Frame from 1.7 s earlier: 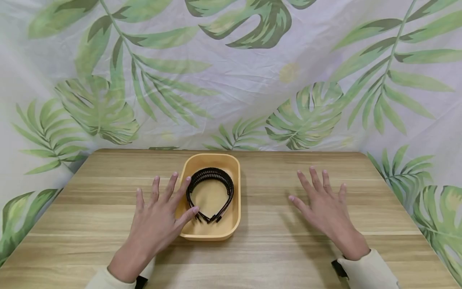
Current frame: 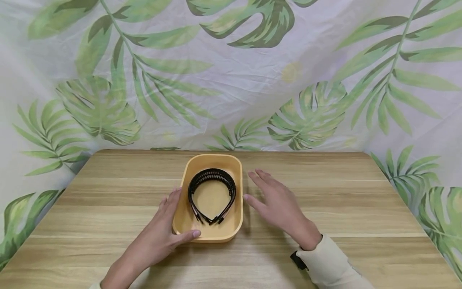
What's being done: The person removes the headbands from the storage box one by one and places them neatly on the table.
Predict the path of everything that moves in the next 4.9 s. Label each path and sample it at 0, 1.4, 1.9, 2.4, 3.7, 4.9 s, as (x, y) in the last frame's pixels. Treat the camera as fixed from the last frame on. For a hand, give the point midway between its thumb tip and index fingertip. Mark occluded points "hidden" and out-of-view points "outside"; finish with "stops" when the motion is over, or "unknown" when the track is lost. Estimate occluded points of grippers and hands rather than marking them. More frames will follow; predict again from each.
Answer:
right hand: (238, 183) (216, 175) (214, 172) (214, 169) (211, 169) (210, 170)

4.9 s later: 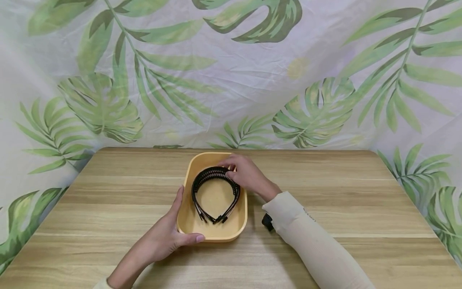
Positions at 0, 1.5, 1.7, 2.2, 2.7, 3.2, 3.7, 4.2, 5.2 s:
thin black toothed headband: (216, 167) (223, 157) (228, 154) (246, 149) (260, 145) (265, 142) (270, 143) (271, 147) (271, 151)
right hand: (214, 169) (223, 158) (228, 155) (245, 150) (258, 146) (263, 143) (266, 143) (268, 147) (268, 150)

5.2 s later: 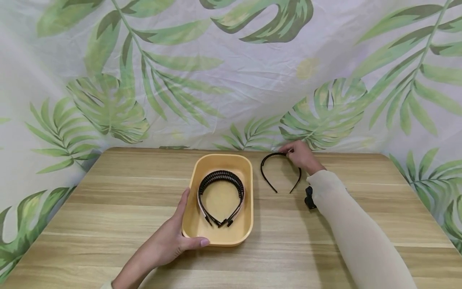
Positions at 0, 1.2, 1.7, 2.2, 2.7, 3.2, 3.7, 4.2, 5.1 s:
right hand: (275, 152) (274, 154) (274, 154) (273, 153) (273, 152) (271, 154) (261, 160) (251, 163) (230, 170)

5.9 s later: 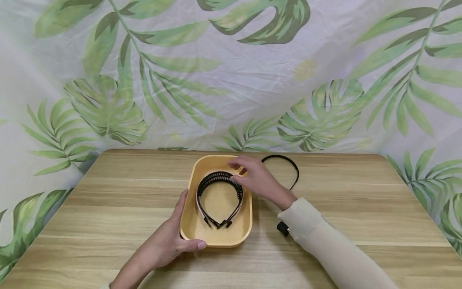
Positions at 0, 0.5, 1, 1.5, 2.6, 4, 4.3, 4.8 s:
black headband with twisted detail: (219, 173) (219, 173) (219, 173) (219, 171) (219, 171) (226, 167) (230, 165) (235, 162)
right hand: (221, 171) (218, 173) (216, 174) (216, 174) (217, 173) (222, 167) (224, 165) (230, 164)

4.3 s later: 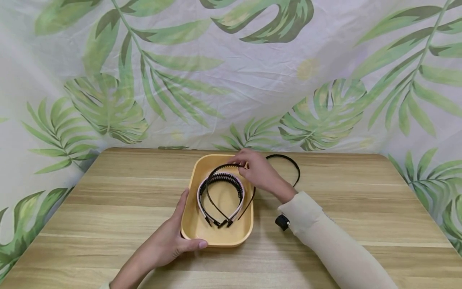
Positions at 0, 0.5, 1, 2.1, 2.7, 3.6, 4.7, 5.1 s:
black headband with twisted detail: (231, 165) (236, 162) (246, 160) (279, 156) (296, 155) (312, 153) (318, 155) (318, 156)
right hand: (225, 165) (231, 163) (240, 161) (271, 156) (286, 154) (301, 152) (309, 154) (309, 156)

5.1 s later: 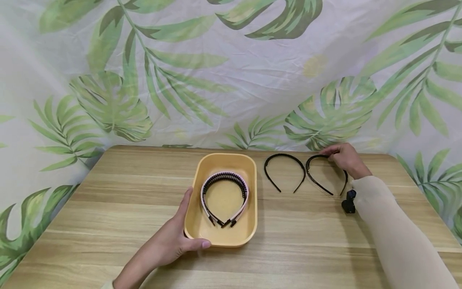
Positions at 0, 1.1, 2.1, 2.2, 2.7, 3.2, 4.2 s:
right hand: (315, 155) (316, 156) (315, 157) (315, 157) (314, 156) (312, 155) (289, 157)

